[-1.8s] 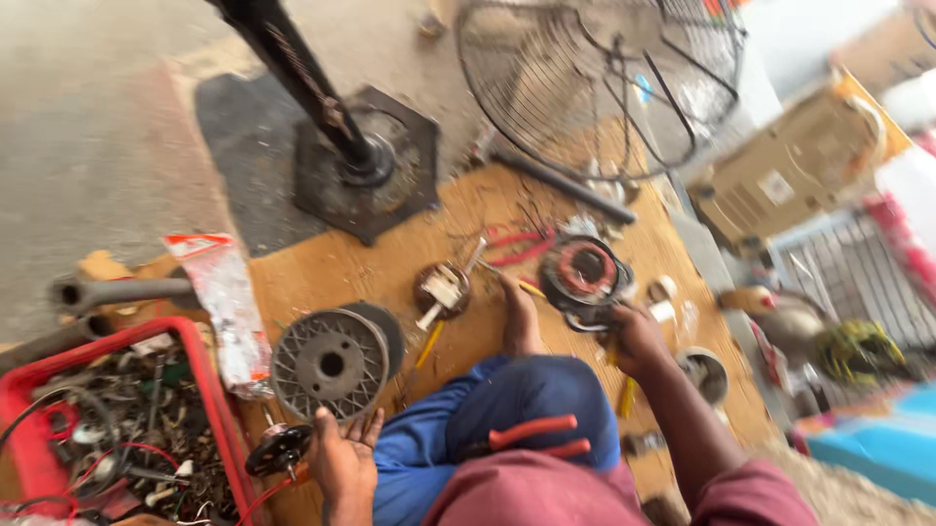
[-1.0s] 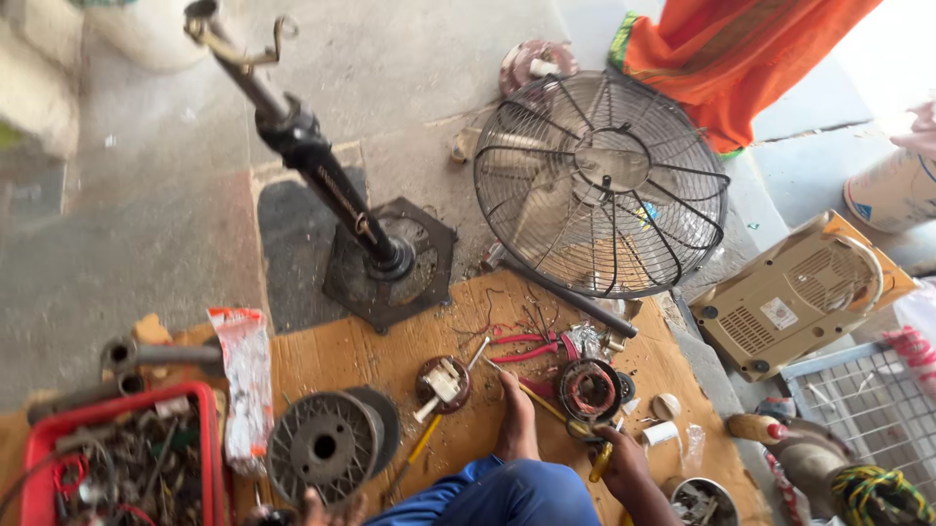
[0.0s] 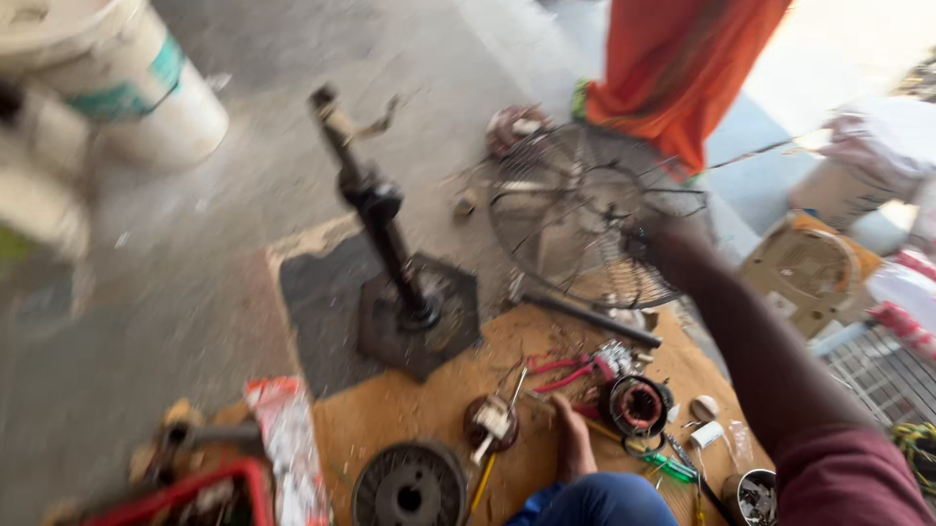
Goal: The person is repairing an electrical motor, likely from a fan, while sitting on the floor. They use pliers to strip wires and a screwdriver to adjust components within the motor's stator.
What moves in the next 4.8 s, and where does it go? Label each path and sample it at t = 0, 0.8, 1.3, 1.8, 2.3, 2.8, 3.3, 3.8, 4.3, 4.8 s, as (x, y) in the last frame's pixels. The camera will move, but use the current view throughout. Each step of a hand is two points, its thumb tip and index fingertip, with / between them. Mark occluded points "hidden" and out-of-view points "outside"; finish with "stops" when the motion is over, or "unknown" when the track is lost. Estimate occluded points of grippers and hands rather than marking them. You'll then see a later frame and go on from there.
maroon ceiling fan motor with white capacitor: (518, 131) (518, 131) (518, 131) (518, 131) (518, 131) (518, 131) (560, 112) (610, 89) (632, 217) (461, 458)
right hand: (618, 232)/(605, 225) (552, 167)/(556, 163) (549, 200)/(556, 201) (558, 197)/(560, 199) (559, 194)/(564, 192) (557, 196)/(559, 194) (574, 140)/(561, 158) (622, 61)/(568, 67) (681, 276)/(650, 194) (495, 496)/(449, 466)

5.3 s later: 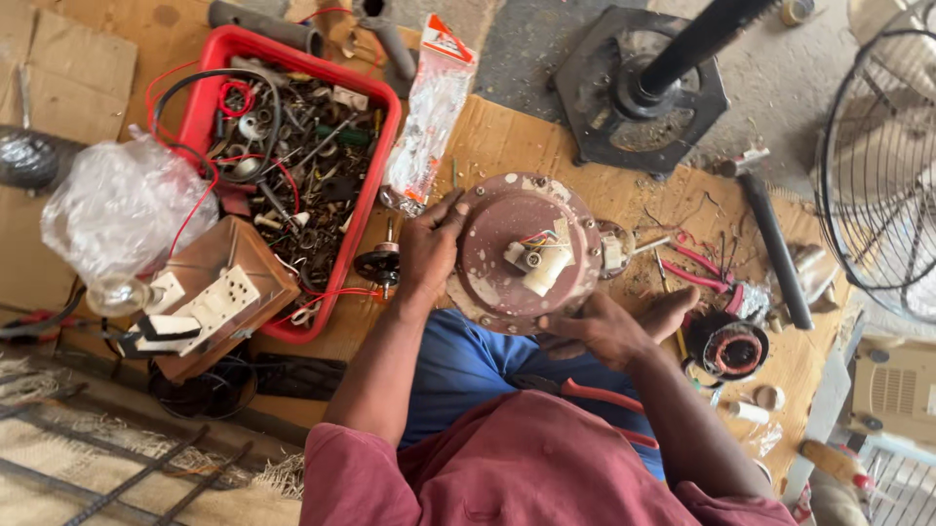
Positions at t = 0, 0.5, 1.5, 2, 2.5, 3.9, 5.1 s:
maroon ceiling fan motor with white capacitor: (524, 253) (521, 250) (531, 255) (546, 256) (544, 251) (492, 236) (535, 251)
yellow-handled screwdriver: hidden hidden hidden hidden hidden (709, 448) (740, 467)
left hand: (467, 197)/(465, 180) (530, 248)/(499, 265) (525, 254)/(526, 229) (542, 267)/(513, 248) (514, 252)/(512, 250) (506, 250)/(477, 253) (520, 293)/(559, 241)
right hand: (545, 320)/(536, 313) (523, 321)/(519, 325) (521, 311)/(511, 316) (674, 257)/(638, 254) (594, 250)/(593, 237) (677, 427)/(706, 445) (749, 439)/(732, 433)

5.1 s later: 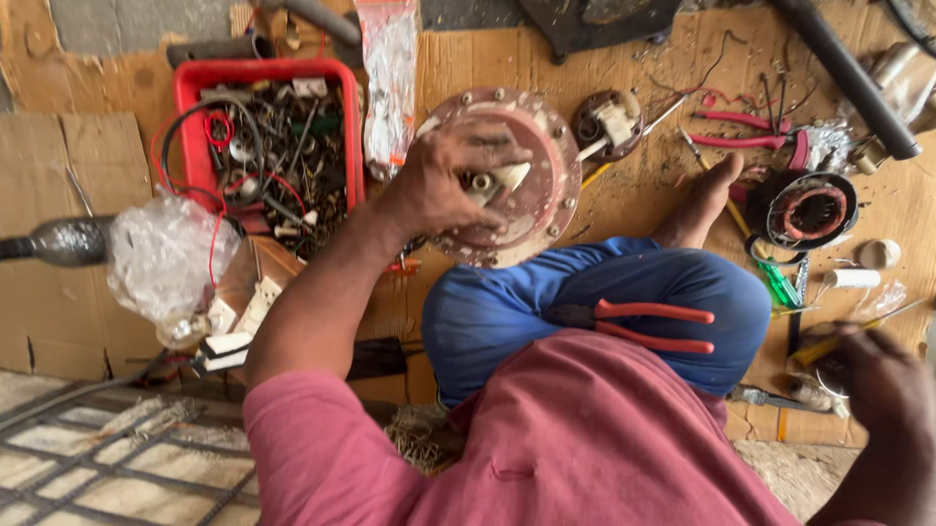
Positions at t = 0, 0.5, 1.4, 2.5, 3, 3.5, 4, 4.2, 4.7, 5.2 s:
yellow-handled screwdriver: (826, 343) (710, 216) (527, 232) (542, 223) (551, 225) (547, 230) (547, 226) stops
left hand: (509, 225)/(528, 156) (525, 183)/(476, 133) (486, 220)/(456, 178) (501, 202)/(489, 198) (501, 209)/(485, 198) (489, 210)/(480, 205) (480, 216)/(467, 213) (485, 208)/(474, 199) (500, 208)/(486, 198) (494, 213)/(484, 202)
right hand: (840, 309)/(820, 307) (714, 227)/(706, 195) (545, 250)/(534, 230) (557, 233)/(547, 247) (548, 238)/(559, 222) (563, 220)/(548, 235) (555, 222)/(549, 226) (550, 233)/(550, 216) stops

